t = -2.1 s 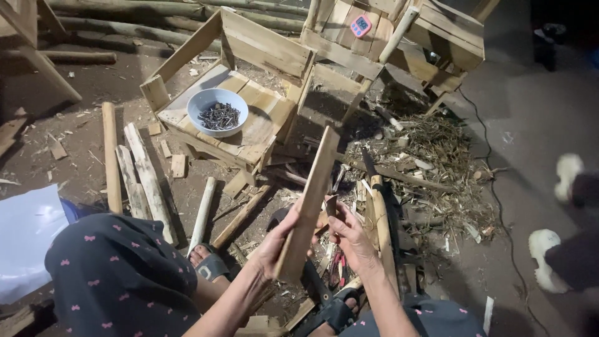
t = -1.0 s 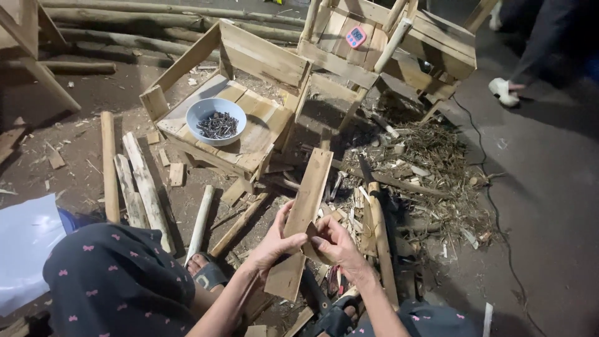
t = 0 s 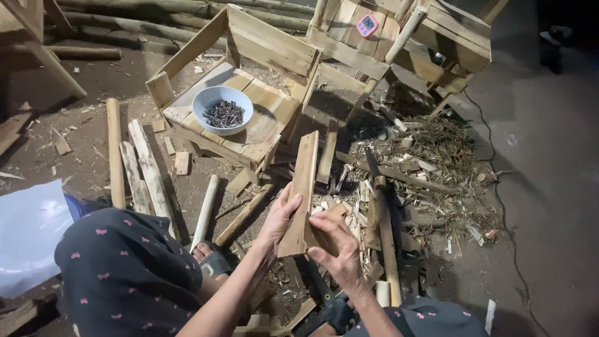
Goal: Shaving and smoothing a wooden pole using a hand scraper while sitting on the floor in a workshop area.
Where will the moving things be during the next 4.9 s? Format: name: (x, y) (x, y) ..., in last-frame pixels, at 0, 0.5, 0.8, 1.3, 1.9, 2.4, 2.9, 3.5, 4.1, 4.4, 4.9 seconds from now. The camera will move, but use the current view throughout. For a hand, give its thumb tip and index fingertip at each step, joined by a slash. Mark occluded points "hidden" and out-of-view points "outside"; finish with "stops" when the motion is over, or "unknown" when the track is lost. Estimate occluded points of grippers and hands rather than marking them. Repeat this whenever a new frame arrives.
flat wooden plank: (301, 195) (305, 200) (301, 198) (324, 225) (329, 233) (320, 236) (316, 230) (325, 239) (321, 246) (322, 249) (323, 251)
brown piece of sandpaper: (319, 236) (319, 230) (312, 238) (364, 197) (383, 192) (386, 188) (365, 191) (386, 206) stops
left hand: (300, 198)/(296, 182) (304, 202)/(298, 181) (301, 202)/(295, 182) (323, 235)/(323, 200) (320, 247)/(324, 215) (305, 242)/(313, 217) (306, 237)/(312, 211) (309, 251)/(321, 218) (308, 257)/(322, 226) (311, 259)/(325, 227) (313, 260)/(326, 229)
right hand: (309, 250)/(308, 221) (308, 246)/(307, 220) (303, 254)/(299, 229) (349, 198)/(364, 181) (371, 194)/(387, 177) (373, 189)/(395, 171) (352, 198)/(370, 176) (392, 197)/(398, 188) (400, 191)/(396, 192) stops

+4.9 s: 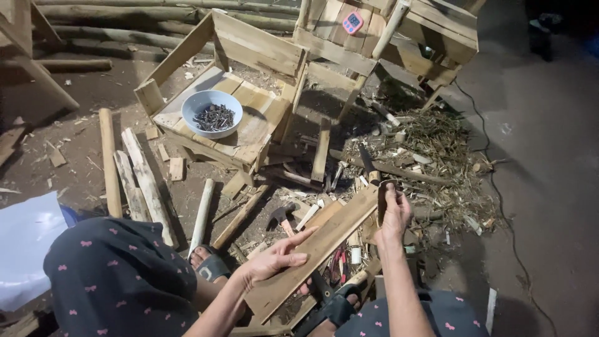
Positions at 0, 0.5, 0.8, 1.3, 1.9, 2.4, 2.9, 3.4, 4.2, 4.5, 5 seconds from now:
flat wooden plank: (316, 251) (315, 250) (316, 250) (314, 250) (311, 241) (308, 238) (307, 233) (309, 232) (303, 218) (303, 218) (297, 217)
brown piece of sandpaper: (382, 201) (374, 201) (377, 202) (367, 202) (346, 206) (340, 209) (326, 217) (330, 213) (309, 246) (311, 241) (307, 249)
left hand: (306, 261)/(319, 229) (306, 259)/(317, 227) (306, 260)/(317, 231) (306, 258)/(318, 226) (305, 247)/(315, 221) (302, 243)/(311, 221) (302, 239)/(309, 217) (302, 239)/(310, 218) (316, 215)/(312, 205) (302, 218)/(301, 204) (296, 217)/(293, 204)
right hand: (389, 188)/(388, 192) (379, 189)/(378, 188) (386, 189)/(383, 192) (373, 190)/(376, 183) (350, 193)/(375, 176) (343, 196)/(364, 181) (323, 206)/(348, 174) (331, 201)/(354, 174) (294, 234)/(307, 197) (299, 221)/(316, 192) (294, 233)/(311, 199)

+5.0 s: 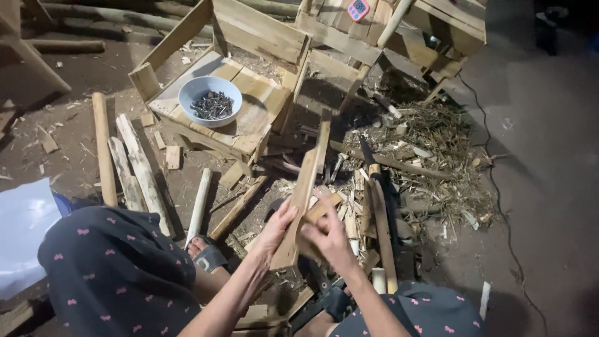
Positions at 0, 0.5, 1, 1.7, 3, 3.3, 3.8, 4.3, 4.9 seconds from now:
flat wooden plank: (298, 209) (300, 209) (298, 203) (309, 213) (304, 210) (312, 216) (301, 202) (301, 164) (293, 172)
brown piece of sandpaper: (309, 242) (308, 242) (305, 242) (355, 211) (330, 228) (328, 222) (315, 222) (312, 224) (309, 220)
left hand: (297, 208)/(294, 195) (309, 210)/(303, 190) (298, 205)/(297, 186) (295, 213)/(309, 221) (294, 206)/(293, 188) (312, 220)/(308, 190) (299, 207)/(296, 181) (291, 166)/(290, 148) (289, 178)/(284, 159)
right hand: (296, 225)/(313, 191) (296, 233)/(305, 197) (294, 240)/(299, 195) (353, 200)/(349, 183) (326, 198)/(321, 210) (315, 198)/(320, 206) (300, 207)/(300, 213) (287, 204)/(302, 218) (296, 196)/(299, 211)

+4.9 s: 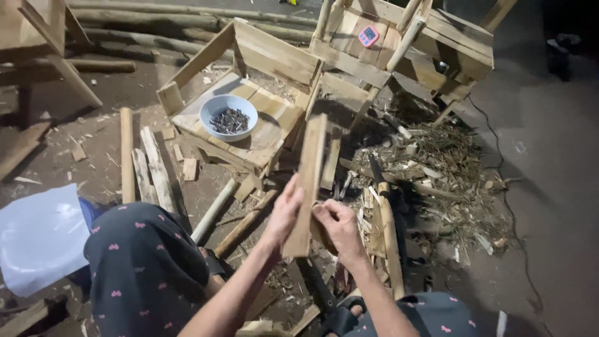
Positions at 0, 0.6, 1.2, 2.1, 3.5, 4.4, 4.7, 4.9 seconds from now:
flat wooden plank: (307, 186) (310, 193) (309, 199) (330, 221) (326, 239) (323, 239) stops
brown piece of sandpaper: (322, 232) (320, 247) (322, 239) (354, 209) (388, 195) (384, 195) (375, 199) (372, 200)
left hand: (304, 191)/(299, 174) (307, 199)/(304, 178) (307, 205)/(304, 180) (323, 225)/(330, 209) (318, 246)/(325, 221) (315, 243)/(320, 217) stops
right hand: (310, 208)/(313, 224) (298, 223)/(311, 238) (306, 217)/(310, 225) (351, 194)/(348, 194) (393, 184)/(393, 179) (384, 184)/(381, 184) (369, 185)/(372, 188) (363, 184)/(364, 183)

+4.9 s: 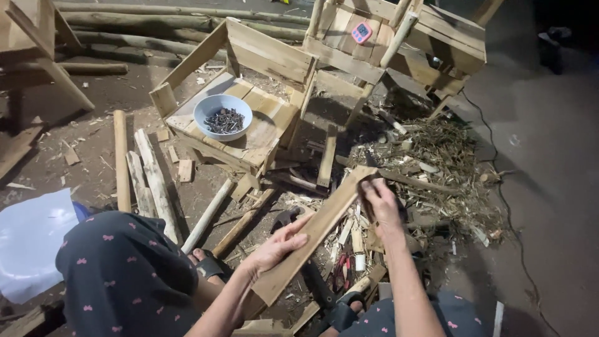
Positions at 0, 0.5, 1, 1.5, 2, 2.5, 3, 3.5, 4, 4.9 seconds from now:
flat wooden plank: (315, 233) (315, 229) (313, 227) (309, 225) (311, 221) (304, 213) (308, 210) (297, 213) (299, 219) (296, 218)
brown piece of sandpaper: (366, 197) (362, 195) (351, 199) (336, 217) (345, 204) (337, 225) (328, 226) (313, 228) (313, 235) (316, 233)
left hand: (309, 238)/(315, 213) (311, 232)/(315, 211) (307, 229)/(311, 210) (306, 226)/(310, 209) (307, 224)/(311, 203) (292, 209)/(295, 192) (299, 219)/(294, 193) (298, 223)/(303, 203) (303, 231)/(308, 229) (301, 228)/(305, 227)
right hand: (357, 180)/(358, 179) (354, 181)/(353, 180) (344, 188)/(344, 191) (324, 199)/(329, 205) (342, 188)/(344, 194) (328, 200)/(328, 209) (312, 212)/(317, 217) (305, 218)/(307, 218) (324, 215)/(321, 215) unknown

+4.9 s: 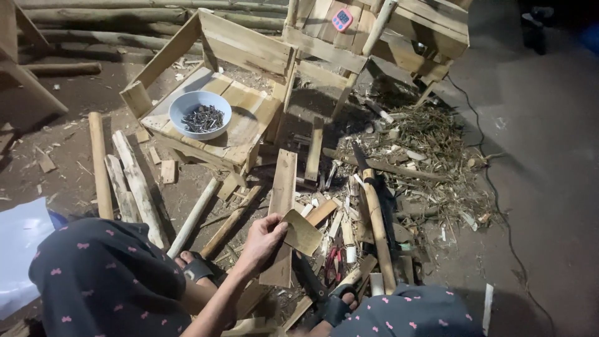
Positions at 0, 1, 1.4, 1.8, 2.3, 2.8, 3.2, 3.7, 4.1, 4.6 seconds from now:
flat wooden plank: (281, 217) (309, 174) (303, 187) (303, 187) (300, 198) (298, 214) (284, 198) (262, 169) (271, 174) (278, 183)
brown piece of sandpaper: (301, 232) (325, 194) (319, 197) (315, 208) (312, 212) (355, 200) (351, 202) (335, 250) (316, 249) (316, 249)
left hand: (286, 227)/(290, 226) (307, 175)/(311, 160) (303, 185)/(301, 169) (301, 186)/(297, 171) (297, 200)/(303, 185) (294, 215)/(304, 201) (282, 203)/(285, 182) (254, 192)/(252, 157) (266, 192)/(261, 160) (274, 191)/(271, 163)

